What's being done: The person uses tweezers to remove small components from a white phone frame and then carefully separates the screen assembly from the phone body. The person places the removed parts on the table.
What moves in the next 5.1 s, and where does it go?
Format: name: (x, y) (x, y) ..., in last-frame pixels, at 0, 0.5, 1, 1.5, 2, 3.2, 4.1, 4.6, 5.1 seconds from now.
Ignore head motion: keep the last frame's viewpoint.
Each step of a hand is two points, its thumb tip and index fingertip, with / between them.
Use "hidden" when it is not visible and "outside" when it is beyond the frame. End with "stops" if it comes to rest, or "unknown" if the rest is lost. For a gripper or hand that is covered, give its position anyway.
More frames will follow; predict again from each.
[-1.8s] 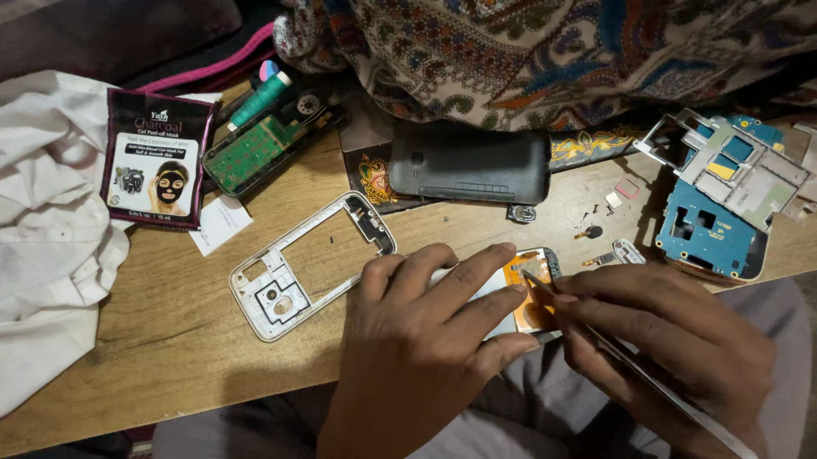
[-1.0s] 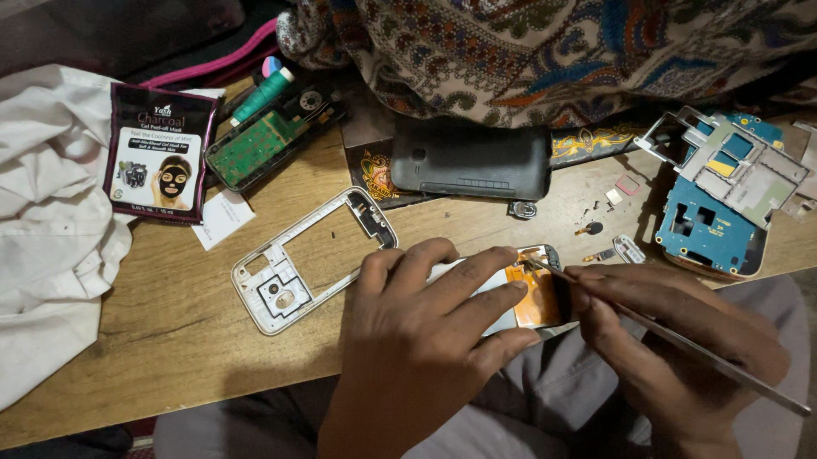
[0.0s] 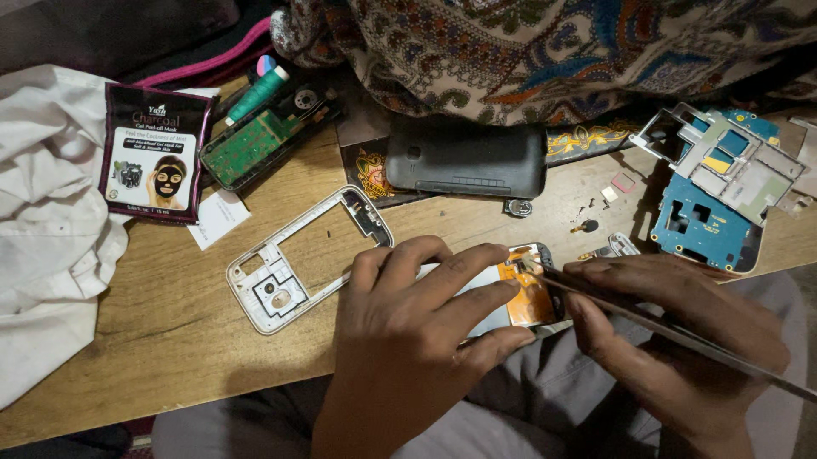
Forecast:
metal tweezers: (670, 331) (682, 339) (696, 305) (688, 345) (683, 360) (646, 332) (600, 350) (598, 353) (608, 352)
left hand: (521, 345)/(505, 292) (525, 343)/(509, 293) (522, 342)/(504, 286) (539, 343)/(504, 272) (532, 377)/(516, 347) (521, 329)/(489, 265) (506, 329)/(492, 285) (507, 327)/(492, 279) (513, 328)/(493, 283)
right hand: (577, 295)/(602, 260) (587, 295)/(600, 279) (633, 284)/(650, 280) (622, 362)/(618, 332) (604, 388)/(595, 361) (570, 300)/(591, 272) (519, 308)/(557, 295) (527, 306)/(560, 299) (528, 307)/(555, 297)

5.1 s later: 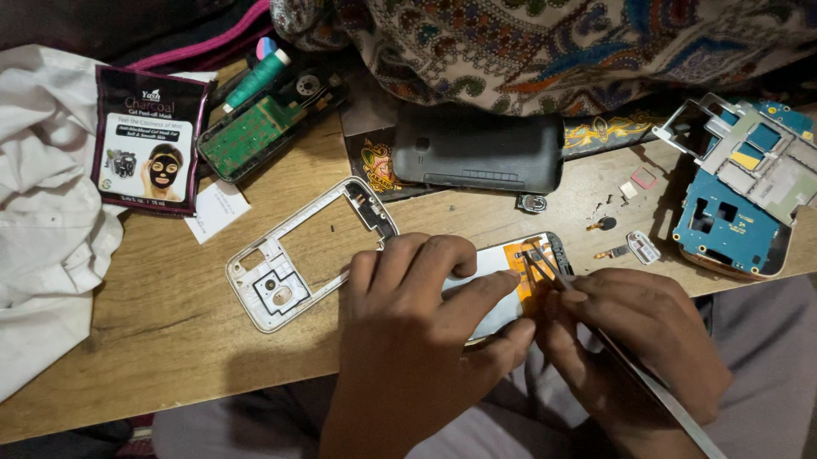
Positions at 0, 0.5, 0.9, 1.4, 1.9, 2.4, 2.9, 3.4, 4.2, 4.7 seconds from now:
metal tweezers: (625, 360) (606, 358) (604, 357) (669, 343) (692, 336) (714, 398) (699, 326) (682, 241) (770, 240) (782, 238)
white phone screen assembly with orange flex cable: (492, 288) (487, 285) (487, 290) (488, 292) (490, 292) (490, 294) (490, 291) (492, 300) (496, 306) (500, 313)
left hand: (525, 331)/(505, 284) (524, 332)/(506, 277) (526, 328)/(507, 273) (523, 327)/(504, 278) (524, 326)/(503, 277) (526, 328)/(503, 275) (544, 331)/(483, 242) (532, 340)/(496, 252) (537, 354)/(521, 256) (552, 369)/(521, 264)
right hand: (540, 309)/(570, 300) (541, 310)/(552, 285) (541, 306)/(550, 283) (593, 277)/(616, 276) (614, 273)/(640, 272) (642, 444)/(624, 431) (595, 363)/(592, 354) (558, 300)/(600, 251) (624, 269)/(689, 283) (624, 271)/(694, 284)

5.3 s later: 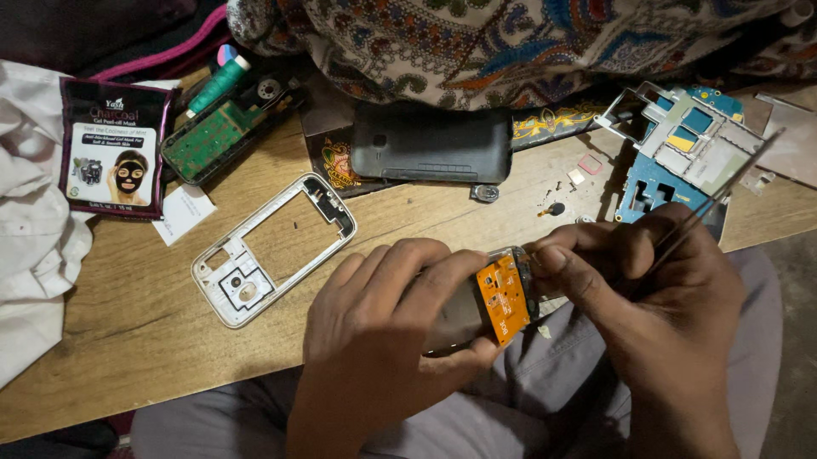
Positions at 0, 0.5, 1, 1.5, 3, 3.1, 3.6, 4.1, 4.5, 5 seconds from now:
metal tweezers: (706, 208) (720, 248) (718, 280) (687, 274) (630, 327) (629, 319) (625, 318) (641, 327) (690, 314) (707, 322)
white phone screen assembly with orange flex cable: (457, 303) (460, 313) (427, 308) (422, 308) (404, 287) (410, 288) (429, 291) (458, 298) (486, 318) (498, 330)
left hand: (504, 350)/(473, 257) (484, 355)/(468, 262) (411, 313)/(363, 274) (410, 294)/(328, 223) (440, 283)/(350, 198) (458, 286)/(368, 195) (481, 294)/(410, 188) (508, 315)/(456, 201) (490, 369)/(508, 253) (503, 380)/(532, 280)
right hand: (568, 257)/(630, 265) (575, 265)/(642, 284) (573, 290)/(647, 306) (562, 332)/(635, 320) (518, 370)/(559, 339) (520, 371)/(567, 348) (517, 371)/(563, 339) (525, 357)/(568, 305) (551, 332)/(612, 309) (574, 320)/(654, 325)

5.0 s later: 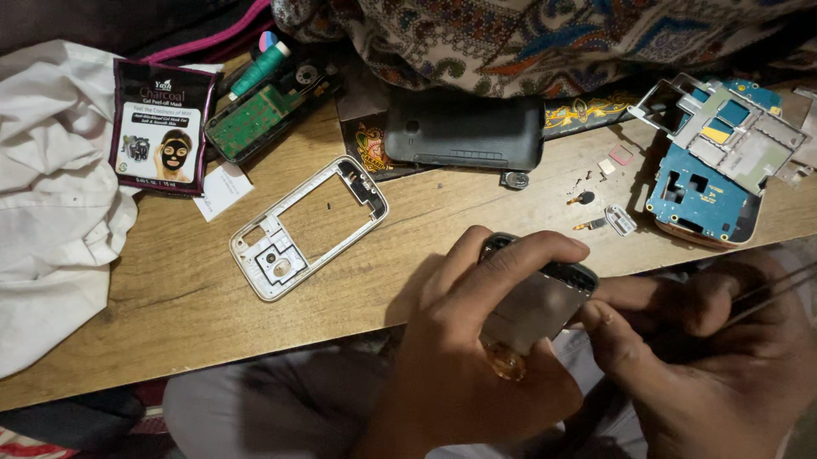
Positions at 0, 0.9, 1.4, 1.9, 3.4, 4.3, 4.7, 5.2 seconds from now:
metal tweezers: (747, 306) (757, 318) (694, 283) (655, 327) (599, 369) (592, 380) (588, 377) (629, 368)
white phone screen assembly with orange flex cable: (530, 309) (532, 328) (409, 267) (395, 253) (414, 264) (416, 270) (428, 272) (417, 260)
left hand: (536, 356)/(570, 257) (574, 375)/(574, 266) (393, 256)/(336, 182) (383, 238)/(328, 187) (403, 258)/(353, 233) (419, 264)/(370, 234) (443, 266)/(379, 226) (415, 253)/(356, 213)
right hand: (605, 303)/(690, 308) (601, 332)/(680, 328) (710, 274)/(635, 304) (605, 316)/(624, 283) (556, 342)/(554, 342) (536, 355)/(560, 348) (530, 350)/(557, 340) (588, 336)/(589, 291)

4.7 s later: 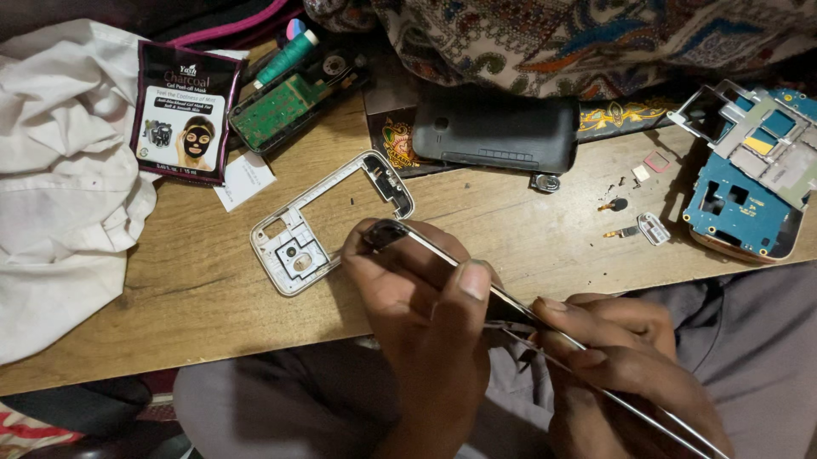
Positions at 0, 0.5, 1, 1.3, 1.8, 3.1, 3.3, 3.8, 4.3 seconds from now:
metal tweezers: (619, 393) (662, 385) (626, 389) (608, 387) (605, 384) (616, 386) (608, 390) (702, 391) (701, 374)
white phone screen assembly with orange flex cable: (457, 277) (445, 263) (437, 267) (442, 266) (465, 282) (545, 336) (539, 334) (542, 338) (545, 338)
left hand: (474, 272)/(407, 227) (445, 256)/(381, 212) (425, 256)/(359, 210) (430, 256)/(344, 200) (482, 282)/(400, 215) (555, 347)/(514, 283) (567, 339)/(514, 281) (599, 335)/(521, 277) (602, 331)/(526, 273)
right hand: (557, 362)/(589, 353) (618, 350)/(621, 303) (609, 390)/(634, 365) (583, 378)/(621, 376) (656, 418)/(618, 377) (601, 375)/(586, 341) (605, 388)/(590, 341) (668, 407)/(682, 367) (656, 392)/(689, 356)

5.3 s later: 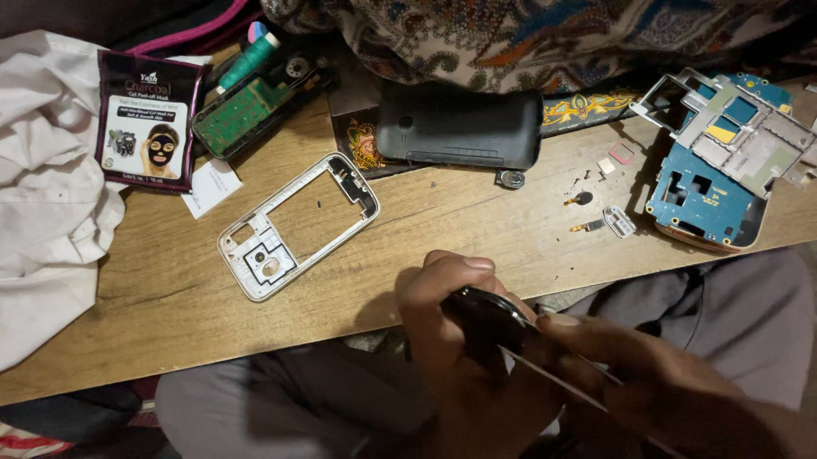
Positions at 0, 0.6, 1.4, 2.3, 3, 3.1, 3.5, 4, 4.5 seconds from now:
metal tweezers: (606, 395) (661, 395) (599, 412) (510, 391) (523, 393) (531, 389) (538, 382) (561, 383) (568, 405)
white phone screen assembly with orange flex cable: (500, 331) (520, 339) (488, 352) (435, 269) (412, 266) (416, 263) (430, 264) (403, 248) (408, 256)
left hand: (575, 325)/(483, 275) (570, 350)/(506, 280) (488, 377)/(472, 286) (470, 277)/(433, 255) (452, 273)/(409, 245) (462, 269)/(413, 246) (472, 271)/(424, 252) (437, 294)/(289, 147) (457, 300)/(243, 158)
right hand: (613, 371)/(616, 323) (642, 393)/(581, 358) (598, 364)/(576, 339) (499, 374)/(520, 340) (467, 337)/(488, 340) (476, 328)/(496, 336) (479, 314)/(501, 327) (501, 328)/(514, 328) (517, 358)/(528, 365)

